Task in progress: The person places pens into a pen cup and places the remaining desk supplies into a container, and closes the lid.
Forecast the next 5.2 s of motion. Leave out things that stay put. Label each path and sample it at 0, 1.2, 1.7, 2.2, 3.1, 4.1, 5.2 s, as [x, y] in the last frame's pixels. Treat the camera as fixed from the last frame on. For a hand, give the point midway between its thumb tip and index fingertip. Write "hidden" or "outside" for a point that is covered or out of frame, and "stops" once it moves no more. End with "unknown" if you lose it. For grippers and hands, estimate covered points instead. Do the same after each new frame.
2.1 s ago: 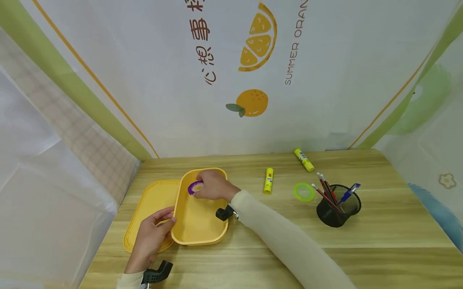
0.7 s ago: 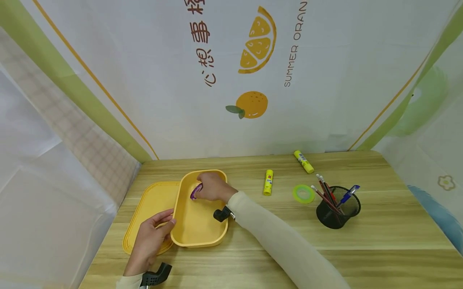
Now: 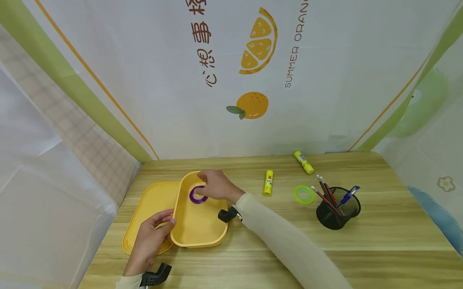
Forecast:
yellow glue stick: [268, 183] [268, 183] [268, 183] [268, 183] [275, 181] [274, 179] [258, 183]
right hand: [192, 183] [227, 176] [242, 174] [257, 174] [268, 177] [271, 177] [256, 176]

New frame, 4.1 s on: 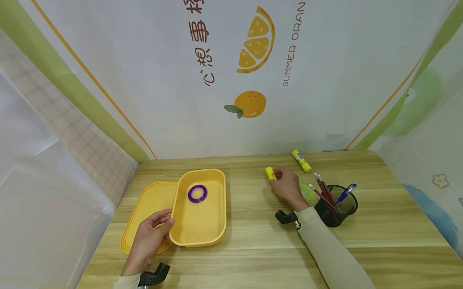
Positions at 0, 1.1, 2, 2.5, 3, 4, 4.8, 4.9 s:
yellow glue stick: [272, 177] [256, 182] [242, 182] [225, 185] [212, 193] [190, 214] [185, 223] [185, 223]
right hand: [269, 175] [254, 175] [238, 176] [220, 179] [207, 187] [183, 209] [185, 217] [185, 216]

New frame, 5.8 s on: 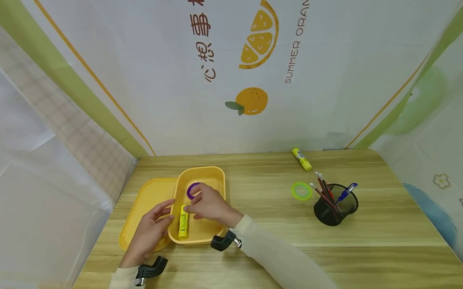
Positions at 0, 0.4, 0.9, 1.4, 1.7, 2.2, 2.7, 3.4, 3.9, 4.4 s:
green tape roll: [301, 191] [301, 191] [301, 191] [301, 191] [301, 191] [301, 191] [301, 191] [295, 187] [293, 188] [291, 190]
right hand: [183, 203] [193, 195] [206, 189] [227, 190] [242, 188] [271, 183] [286, 182] [288, 183] [286, 186] [286, 188]

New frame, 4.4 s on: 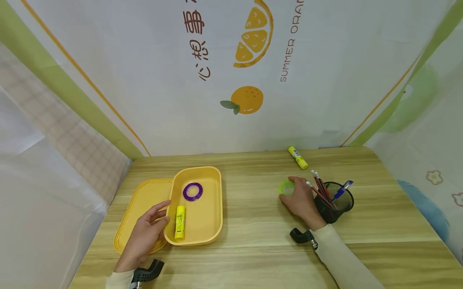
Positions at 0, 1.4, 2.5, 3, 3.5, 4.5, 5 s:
green tape roll: [288, 189] [265, 184] [227, 188] [209, 192] [198, 196] [190, 205] [192, 207]
right hand: [282, 186] [259, 182] [218, 186] [201, 190] [191, 195] [185, 204] [184, 203]

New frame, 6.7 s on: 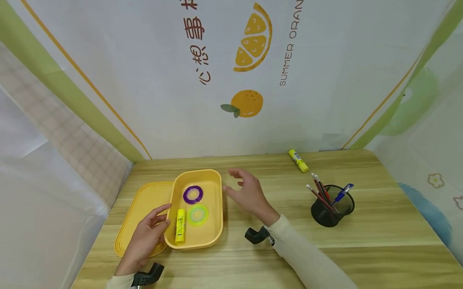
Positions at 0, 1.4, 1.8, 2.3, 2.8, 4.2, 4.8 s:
yellow glue stick: [299, 161] [299, 161] [299, 161] [297, 158] [296, 159] [296, 160] [288, 156]
right hand: [222, 180] [265, 163] [280, 158] [294, 158] [294, 162] [296, 162] [292, 156]

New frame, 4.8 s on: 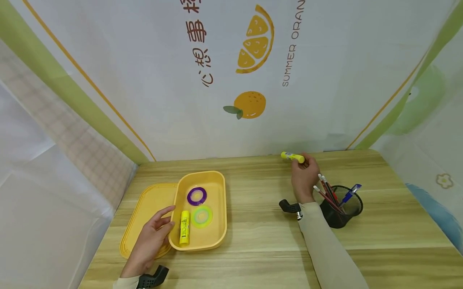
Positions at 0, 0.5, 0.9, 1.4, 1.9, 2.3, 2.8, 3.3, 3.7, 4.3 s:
yellow glue stick: [292, 157] [285, 161] [272, 161] [255, 164] [238, 172] [223, 182] [210, 196] [202, 209] [201, 216] [202, 224]
right hand: [296, 157] [287, 155] [275, 154] [257, 156] [238, 162] [222, 171] [207, 182] [197, 195] [195, 203] [194, 212]

